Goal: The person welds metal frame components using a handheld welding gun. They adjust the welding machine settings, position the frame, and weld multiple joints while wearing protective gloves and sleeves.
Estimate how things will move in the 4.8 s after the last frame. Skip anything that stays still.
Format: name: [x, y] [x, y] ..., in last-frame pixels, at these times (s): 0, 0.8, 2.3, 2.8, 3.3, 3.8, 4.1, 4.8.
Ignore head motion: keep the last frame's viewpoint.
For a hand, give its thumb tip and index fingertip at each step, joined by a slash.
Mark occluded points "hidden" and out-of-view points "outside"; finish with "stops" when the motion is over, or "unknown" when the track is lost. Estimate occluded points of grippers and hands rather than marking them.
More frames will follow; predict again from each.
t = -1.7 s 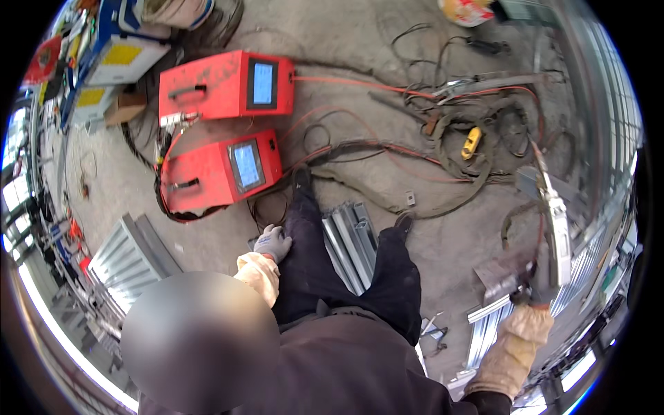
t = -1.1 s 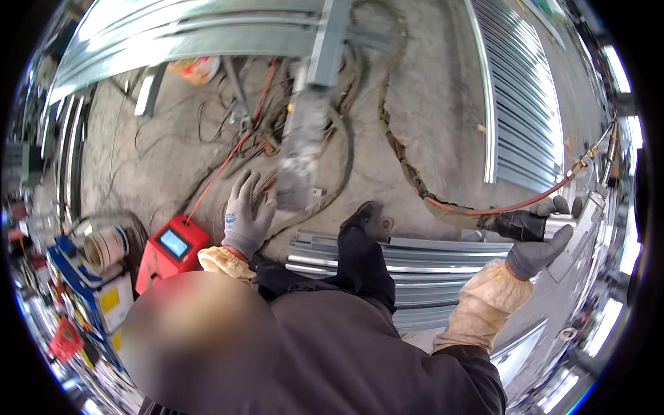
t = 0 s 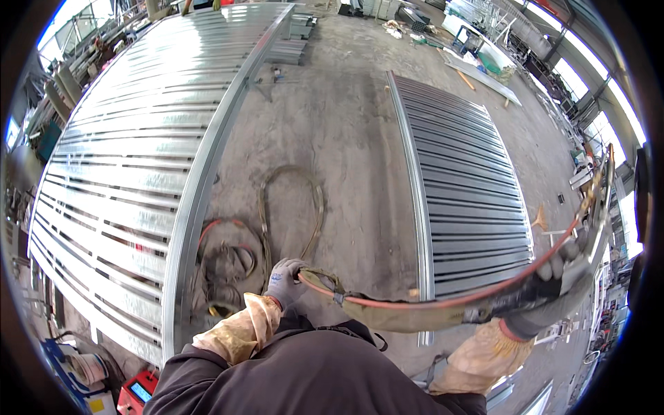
silver handheld welding gun: [584, 247] [456, 72] outside hidden hidden hidden outside [266, 3]
olive sleeved welding cable with red hose: [363, 307] [365, 119] outside outside outside outside outside outside
left hand: [309, 283]/[305, 266] [324, 96]/[321, 92] [312, 1]/outside outside [289, 12]/[284, 12] [285, 16]/[283, 16] [285, 17]/[283, 16] [277, 16]/[274, 17]
right hand: [587, 273]/[580, 235] [456, 71]/[450, 68] outside unknown

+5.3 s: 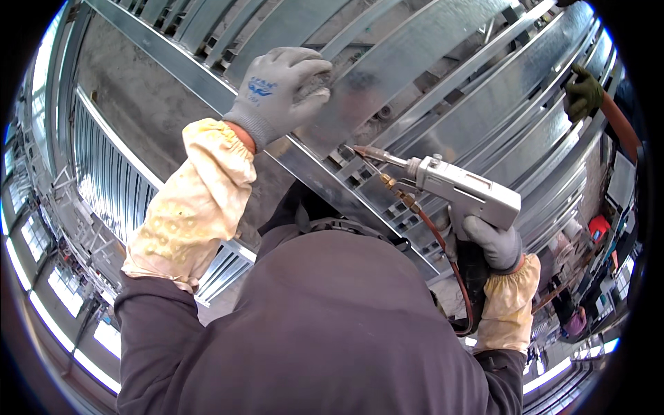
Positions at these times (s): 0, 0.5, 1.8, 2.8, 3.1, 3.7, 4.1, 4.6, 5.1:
silver handheld welding gun: [459, 190] [443, 217] [435, 195] [435, 196] [436, 198] [436, 201] [436, 202] [439, 207] [491, 231]
olive sleeved welding cable with red hose: [459, 325] [444, 326] [455, 304] [456, 302] [456, 302] [455, 304] [454, 304] [451, 308] [444, 323]
left hand: [322, 92]/[323, 66] [386, 130]/[405, 76] [384, 131]/[415, 84] stops
right hand: [470, 221]/[452, 190] [447, 247]/[435, 215] [438, 220]/[424, 200] [439, 222]/[425, 201] [440, 224]/[425, 198] [441, 228]/[427, 200] [439, 229]/[426, 200] [444, 233]/[428, 208] [497, 261]/[484, 236]

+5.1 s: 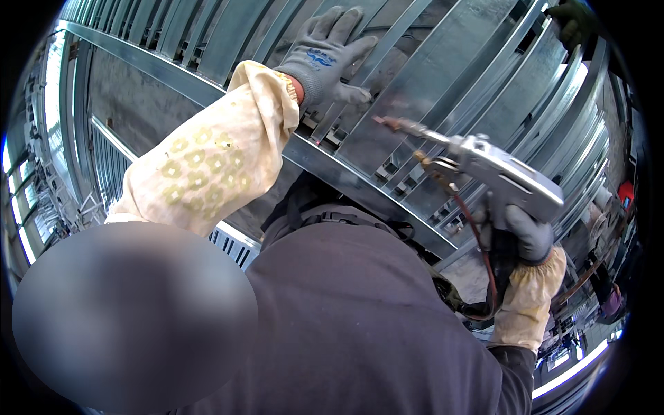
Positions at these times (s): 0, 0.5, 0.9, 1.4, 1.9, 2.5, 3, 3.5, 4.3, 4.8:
silver handheld welding gun: [498, 176] hidden [503, 213] [440, 165] [437, 162] [438, 165] [440, 170] [442, 172] [454, 182] [552, 281]
olive sleeved welding cable with red hose: [454, 301] [458, 320] [473, 306] [478, 292] [479, 289] [480, 289] [480, 293] [479, 294] [475, 300] [411, 384]
left hand: [361, 91]/[376, 36] [382, 86]/[388, 26] [398, 85]/[420, 29] [397, 93]/[418, 35] [396, 92]/[417, 34] [394, 88]/[417, 36] [393, 86]/[418, 35] [392, 86]/[416, 35] [394, 89]/[414, 32] [401, 82]/[421, 34]

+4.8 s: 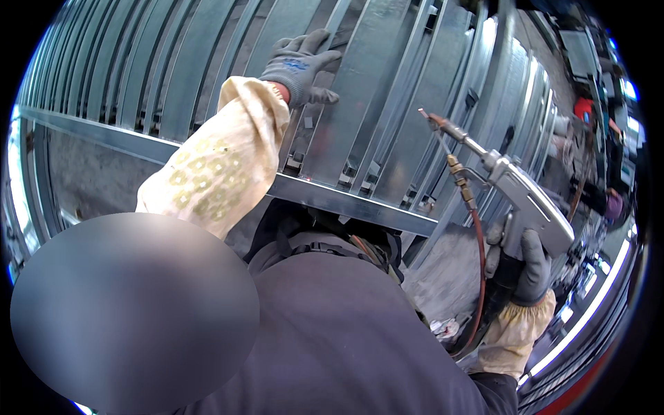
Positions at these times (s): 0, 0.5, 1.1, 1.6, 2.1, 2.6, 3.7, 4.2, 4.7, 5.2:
silver handheld welding gun: [522, 197] [515, 312] [339, 291] [324, 265] [311, 261] [309, 262] [329, 259] [325, 265] [322, 264] [334, 263]
olive sleeved welding cable with red hose: [441, 344] [361, 356] [308, 243] [305, 226] [304, 215] [295, 207] [289, 229] [297, 230] [299, 227] [297, 237]
left hand: [331, 97]/[336, 51] [344, 168]/[348, 125] [322, 319]/[336, 286] [308, 295]/[317, 264] [295, 289]/[306, 262] [297, 297]/[306, 270] [314, 311]/[317, 304] [310, 306]/[314, 281] [308, 304]/[312, 282] [320, 306]/[326, 284]
right hand: [527, 235]/[504, 218] [500, 348]/[493, 310] [326, 300]/[350, 280] [309, 273]/[334, 257] [295, 266]/[318, 253] [297, 272]/[315, 253] [318, 273]/[317, 261] [307, 275]/[330, 258] [308, 273]/[315, 263] [324, 268]/[330, 263]

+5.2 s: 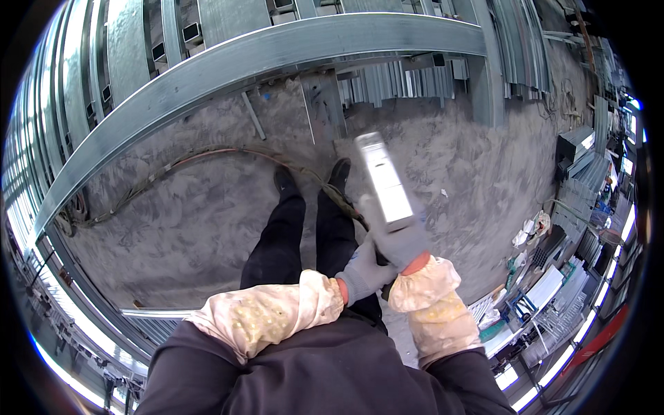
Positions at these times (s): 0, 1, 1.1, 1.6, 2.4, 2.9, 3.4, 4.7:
silver handheld welding gun: [383, 179] [371, 191] [371, 191] [371, 185] [370, 194] [370, 196] [341, 212] [374, 201]
olive sleeved welding cable with red hose: [311, 176] [312, 165] [312, 164] [314, 170] [312, 160] [309, 161] [287, 164] [308, 161]
left hand: [402, 261]/[394, 226] [386, 268]/[379, 237] [385, 268]/[378, 236] [397, 268]/[390, 230] [384, 261]/[385, 247] [381, 267]/[382, 249] [390, 290]/[388, 273] [381, 274]/[380, 245]
right hand: [371, 196]/[377, 185] [351, 220]/[375, 171] [351, 220]/[375, 171] [370, 198]/[378, 186] [351, 220]/[373, 170] [349, 222]/[364, 174] [352, 236]/[336, 206] [356, 226]/[374, 183]

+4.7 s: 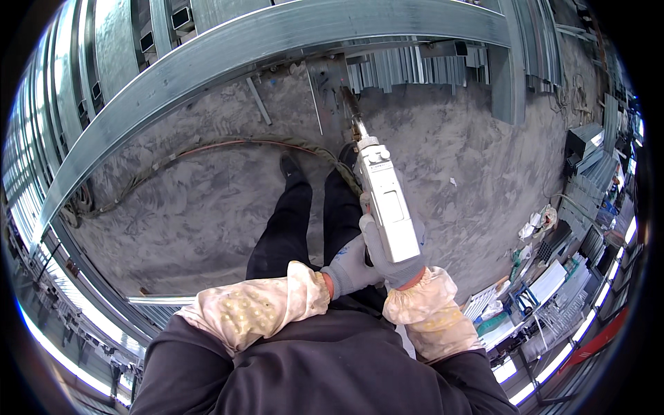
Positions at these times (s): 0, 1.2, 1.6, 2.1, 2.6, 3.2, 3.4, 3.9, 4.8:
silver handheld welding gun: [386, 197] [403, 159] [399, 183] [375, 191] [379, 193] [390, 181] [435, 214] [471, 376] outside
olive sleeved welding cable with red hose: [316, 151] [319, 188] [329, 179] [327, 170] [328, 171] [334, 182] [350, 188] [282, 278] [285, 339]
left hand: [390, 270]/[389, 240] [420, 272]/[409, 242] [405, 268]/[388, 227] [389, 255]/[374, 221] [388, 256]/[379, 230] [410, 262]/[396, 221] [386, 265]/[391, 227] [485, 362]/[503, 309] unknown
right hand: [366, 223]/[387, 178] [403, 176]/[377, 185] [380, 212]/[380, 190] [353, 218]/[383, 170] [359, 215]/[388, 167] [386, 204]/[404, 158] [412, 240]/[428, 194] [438, 373]/[448, 323] [498, 413]/[499, 364]

